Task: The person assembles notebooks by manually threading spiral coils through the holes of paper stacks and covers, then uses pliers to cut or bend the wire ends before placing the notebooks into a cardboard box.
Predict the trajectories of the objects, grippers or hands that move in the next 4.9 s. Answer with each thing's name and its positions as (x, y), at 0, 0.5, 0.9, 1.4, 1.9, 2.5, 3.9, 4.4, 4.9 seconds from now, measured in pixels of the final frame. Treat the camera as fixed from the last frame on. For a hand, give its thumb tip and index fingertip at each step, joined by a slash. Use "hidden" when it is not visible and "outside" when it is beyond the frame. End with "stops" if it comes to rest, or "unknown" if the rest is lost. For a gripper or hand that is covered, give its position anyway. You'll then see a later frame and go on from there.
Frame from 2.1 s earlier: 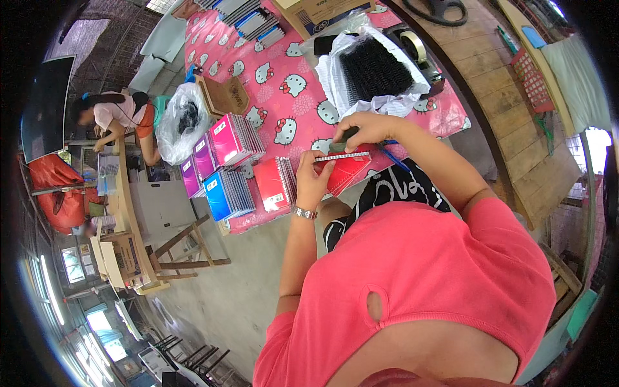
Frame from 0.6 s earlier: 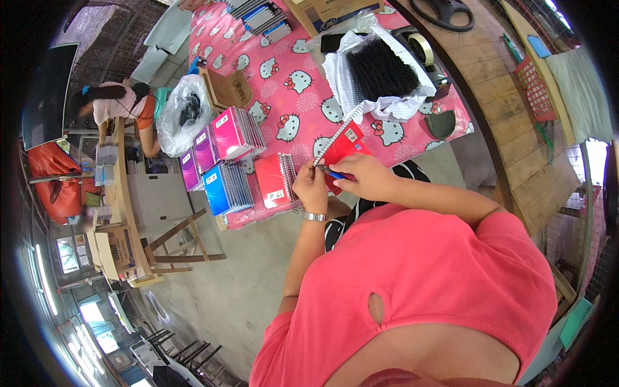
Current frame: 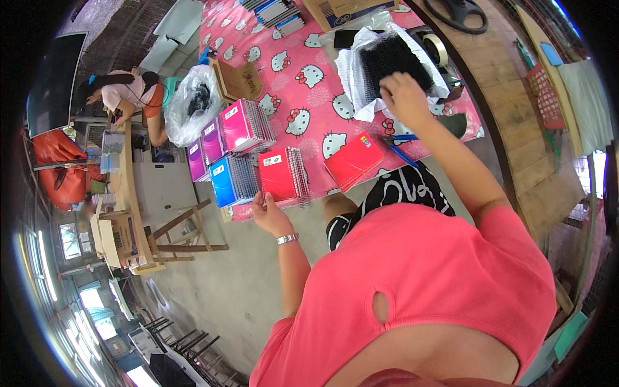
dark green rubber pad: (454, 125) (454, 125) (454, 125) (454, 125) (454, 125) (454, 125) (377, 145) (370, 147) (371, 140)
black spiral coil: hidden hidden hidden (388, 55) (389, 141) (382, 151) (378, 163) (370, 157) (358, 154)
left hand: (266, 195)/(260, 192) (313, 174)/(304, 168) (367, 171)/(365, 161) (355, 157)/(354, 147) (360, 159)/(357, 152) (366, 162)/(363, 151) (366, 167)/(354, 152) (358, 164)/(344, 152) (348, 159)/(339, 152)
right hand: (383, 92)/(386, 86) (394, 61)/(396, 58) (390, 61)/(392, 60) (389, 59)/(390, 52) (383, 147)/(374, 140) (380, 158)/(373, 143) (384, 165)/(364, 154) (382, 155)/(356, 149) (373, 154)/(361, 142)

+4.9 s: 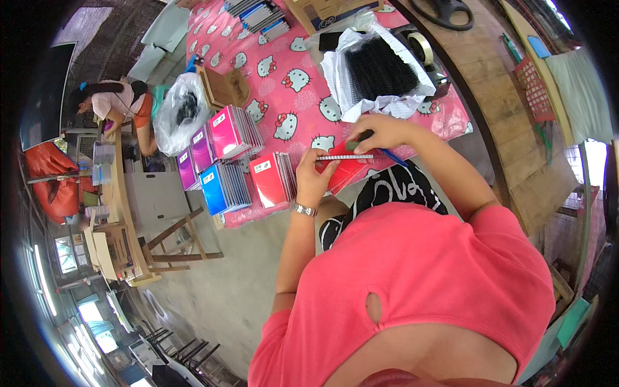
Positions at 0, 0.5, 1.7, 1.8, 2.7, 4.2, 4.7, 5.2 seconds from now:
blue-handled pliers: (390, 155) (380, 146) (382, 145) (390, 148) stops
dark green rubber pad: (357, 142) (438, 119) (438, 119) (438, 119) (438, 119) (437, 114) (391, 137) (365, 154)
red notebook: (343, 161) (333, 144) (269, 180) stops
red notebook: hidden (343, 163) (343, 163) (343, 163) (342, 159) (328, 168) (333, 167) (338, 167)
black spiral coil: (345, 157) (332, 137) hidden hidden hidden hidden hidden hidden
black spiral coil: hidden hidden hidden hidden (354, 92) (367, 171) stops
left hand: (335, 163)/(326, 155) (319, 161)/(314, 153) (253, 159)/(253, 151) (260, 158)/(259, 148) (359, 174)/(355, 163) (356, 173)/(352, 163) (351, 172)/(340, 161) (354, 171)/(342, 159)
right hand: (360, 156)/(348, 145) (394, 151)/(390, 127) (381, 130)/(382, 124) (373, 95)/(375, 92) (369, 98)/(358, 88) (431, 136)/(431, 122) (403, 152)/(384, 130) (380, 160)/(354, 152)

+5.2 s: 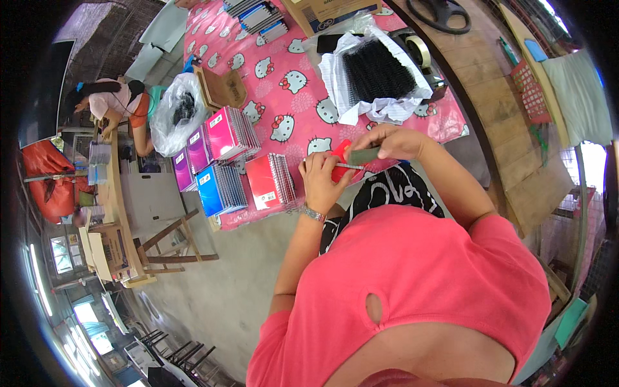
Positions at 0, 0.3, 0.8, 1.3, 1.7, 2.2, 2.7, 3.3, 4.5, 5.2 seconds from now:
blue-handled pliers: (389, 147) (389, 147) (389, 147) (389, 147) (389, 147) (378, 148) (327, 179) (341, 187) (389, 153) (389, 153)
dark green rubber pad: (363, 155) (351, 154) (338, 148) (334, 147) (428, 124) stops
red notebook: (335, 168) (337, 167) (338, 168) (340, 167) (331, 150) (334, 148) (334, 149) (330, 147) (262, 181) (262, 181)
red notebook: hidden hidden hidden hidden (338, 166) (338, 166) (338, 166) (338, 166) (338, 166) (324, 168)
black spiral coil: (363, 168) (360, 166) (353, 164) (340, 163) (330, 146) (331, 142) (334, 143) (330, 143) hidden hidden
black spiral coil: hidden hidden hidden hidden hidden hidden hidden hidden (373, 57) (368, 147)
left hand: (351, 173)/(339, 160) (350, 171)/(337, 158) (330, 169)/(321, 159) (329, 168)/(320, 158) (316, 162)/(312, 155) (314, 163)/(310, 157) (318, 165)/(312, 160) (314, 170)/(312, 164) (252, 202)/(245, 199) (337, 170)/(335, 159)
right hand: (377, 162)/(352, 153) (368, 162)/(346, 156) (352, 157)/(333, 151) (348, 149)/(329, 147) (425, 142)/(424, 126) (383, 157)/(382, 136) (342, 185)/(333, 164) (334, 178)/(330, 177) (375, 60)/(376, 59) (364, 153)/(356, 148)

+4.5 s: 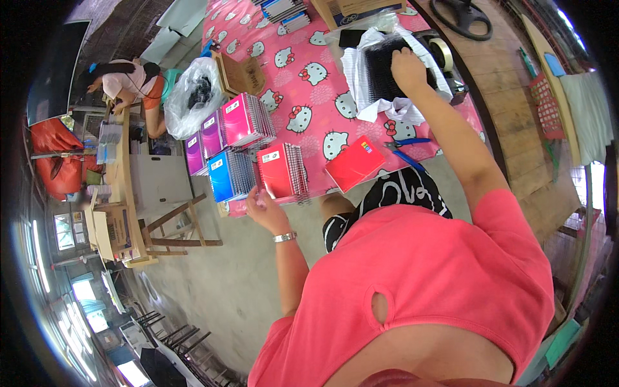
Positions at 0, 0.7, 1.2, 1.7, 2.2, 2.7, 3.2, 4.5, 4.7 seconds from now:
blue-handled pliers: (402, 149) (402, 149) (402, 149) (402, 149) (402, 149) (402, 149) (402, 149) (396, 152) (378, 161)
dark green rubber pad: (448, 132) (448, 132) (448, 132) (448, 132) (444, 120) (375, 152) (377, 143) (449, 119) (449, 119)
red notebook: (355, 163) (343, 163) (342, 157) (351, 156) (350, 158) (348, 161) (351, 161) (350, 146) (350, 146)
black spiral coil: (396, 56) (385, 145) (381, 148) (384, 156) (382, 163) (374, 162) (368, 160) (349, 141) (348, 141)
left hand: (264, 191)/(256, 188) (352, 166)/(351, 155) (358, 156)/(352, 149) (369, 158)/(366, 148) (367, 163)/(366, 153) (359, 166)/(350, 154) (361, 165)/(351, 153) (333, 158)/(331, 151) (334, 159)/(331, 152)
right hand: (398, 60)/(398, 59) (381, 151)/(373, 146) (380, 154)/(370, 146) (378, 149)/(375, 135) (433, 122)/(446, 113) (389, 165)/(379, 153) (388, 161)/(377, 150) (402, 165)/(397, 142) (378, 173)/(377, 147)

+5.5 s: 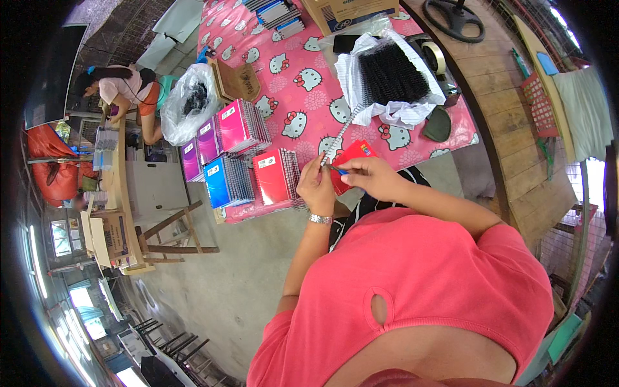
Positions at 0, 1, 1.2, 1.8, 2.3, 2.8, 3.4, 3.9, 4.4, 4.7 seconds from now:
blue-handled pliers: (339, 171) (412, 157) stops
dark green rubber pad: (437, 124) (437, 124) (437, 124) (437, 124) (437, 124) (437, 124) (437, 124) (437, 124) (407, 142) (384, 158)
red notebook: (338, 142) (269, 177) stops
red notebook: (355, 155) (355, 155) (355, 155) (352, 161) (341, 160) (342, 157) (346, 158) (350, 161) (356, 163) (359, 161)
black spiral coil: hidden hidden hidden hidden (370, 65) (379, 146) (379, 154) (377, 162) (376, 168) (376, 169)
left hand: (321, 165)/(320, 154) (269, 176)/(255, 164) (268, 172)/(255, 162) (353, 172)/(352, 164) (364, 159)/(354, 156) (367, 158)/(353, 155) (368, 159)/(354, 154) (361, 163)/(359, 155) (358, 170)/(351, 159) (362, 172)/(352, 160)
right hand: (344, 183)/(339, 174) (392, 75)/(394, 72) (390, 72)/(390, 70) (379, 69)/(381, 67) (364, 70)/(368, 69) (378, 155)/(369, 148) (381, 157)/(371, 149) (381, 151)/(381, 137) (406, 153)/(395, 139) (381, 159)/(380, 162)

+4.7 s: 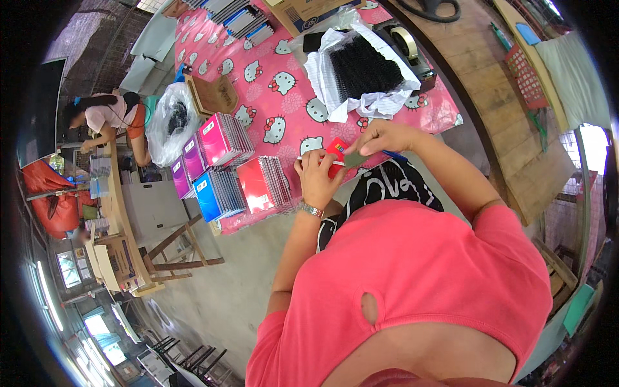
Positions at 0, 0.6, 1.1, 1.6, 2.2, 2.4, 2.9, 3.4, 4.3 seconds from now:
blue-handled pliers: (392, 154) (392, 154) (392, 154) (392, 154) (323, 170) (311, 178) (336, 160) (371, 144) (371, 144)
dark green rubber pad: (355, 157) (342, 154) (332, 147) (410, 121) stops
red notebook: (327, 164) (330, 166) (333, 166) (326, 156) (321, 148) (315, 147) (279, 156) (253, 187) (253, 185)
red notebook: hidden hidden hidden (318, 179) (318, 179) (318, 179) (318, 179) (318, 179) (330, 163)
black spiral coil: (357, 165) (351, 165) (337, 162) (324, 151) (319, 144) (314, 144) (279, 152) hidden hidden
left hand: (345, 170)/(334, 160) (344, 170)/(330, 156) (327, 165)/(317, 156) (312, 163)/(307, 160) (308, 168)/(305, 163) (305, 169)/(301, 163) (273, 182)/(266, 177) (246, 211)/(243, 213) (340, 179)/(340, 170)
right hand: (360, 155)/(360, 158) (349, 146)/(343, 147) (339, 155)/(334, 151) (406, 140)/(407, 126) (339, 177)/(342, 165) (328, 179)/(324, 161) (343, 167)/(342, 152) (372, 68)/(376, 61) (356, 58)/(357, 59)

